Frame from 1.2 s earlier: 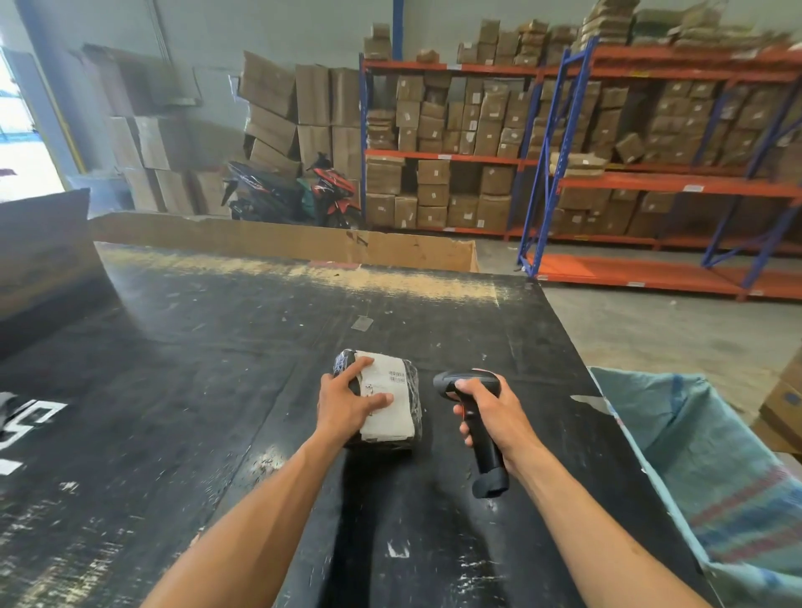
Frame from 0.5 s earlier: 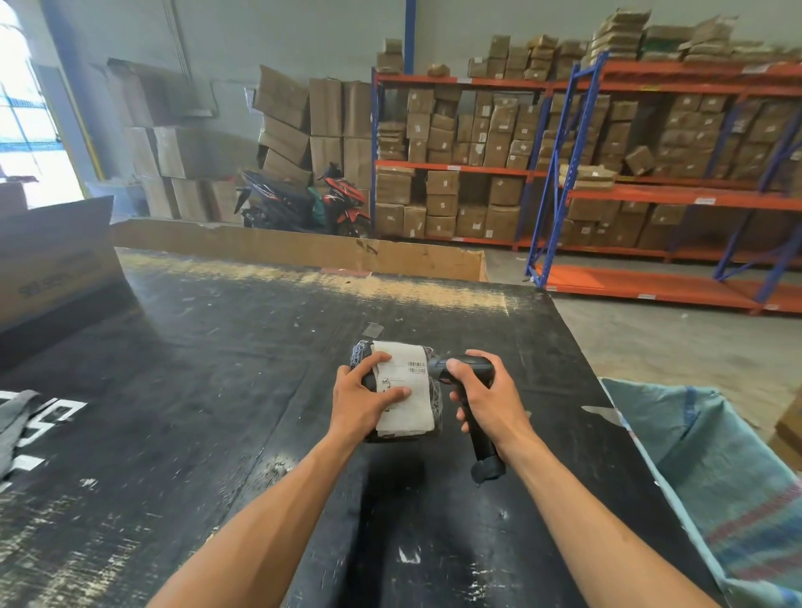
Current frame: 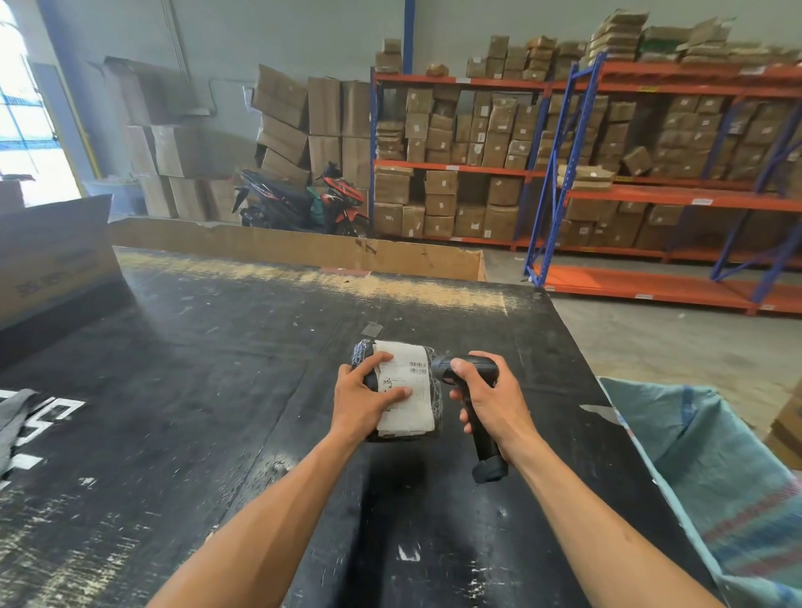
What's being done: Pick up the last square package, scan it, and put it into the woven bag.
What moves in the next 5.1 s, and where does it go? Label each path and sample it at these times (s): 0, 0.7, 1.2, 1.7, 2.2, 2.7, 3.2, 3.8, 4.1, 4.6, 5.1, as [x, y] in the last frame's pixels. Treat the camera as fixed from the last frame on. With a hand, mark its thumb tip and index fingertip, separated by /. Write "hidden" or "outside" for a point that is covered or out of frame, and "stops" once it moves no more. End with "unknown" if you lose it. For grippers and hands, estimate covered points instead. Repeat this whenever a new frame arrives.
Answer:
black-wrapped square package with white label: [399, 389] [405, 391] [411, 393] [416, 397] [412, 397] [512, 387] [720, 425] [720, 516] [682, 527] [673, 540] [674, 543]
black handheld barcode scanner: [476, 411] [484, 413] [488, 416] [493, 420] [496, 500] stops
left hand: [411, 391]/[393, 357] [415, 393]/[398, 359] [421, 397]/[406, 362] [426, 400]/[410, 366] [421, 392]/[397, 365] [505, 385]/[478, 358] [657, 385]/[622, 373] [657, 458]/[638, 430] [654, 459]/[637, 432] stops
right hand: [455, 359]/[465, 352] [463, 363]/[473, 356] [467, 365]/[477, 358] [470, 370]/[482, 364] [466, 451]/[493, 450] [544, 407]/[558, 380] [695, 432]/[703, 401] [690, 514]/[684, 491] [656, 523]/[657, 506] [644, 549]/[648, 516] [650, 551]/[650, 521]

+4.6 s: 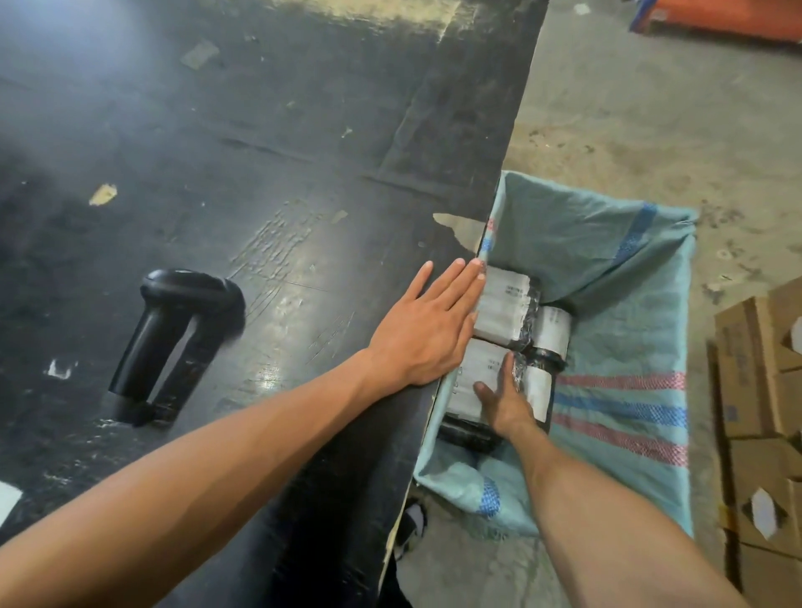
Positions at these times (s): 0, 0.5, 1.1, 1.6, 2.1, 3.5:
black-wrapped square package with white label: [494, 387] [492, 390] [490, 408] [490, 408] hidden hidden
black handheld barcode scanner: [158, 338] [158, 338] [158, 338] [158, 338] [158, 338] [411, 289]
left hand: [470, 312]/[477, 271] [468, 315]/[478, 272] [471, 314]/[481, 270] [383, 282]/[366, 255] [124, 252]/[127, 254] [146, 301]/[145, 257]
right hand: [475, 382]/[508, 352] [481, 385]/[507, 357] [504, 371]/[532, 349] [487, 345]/[526, 331] [163, 295]/[240, 278] [391, 248]/[456, 251]

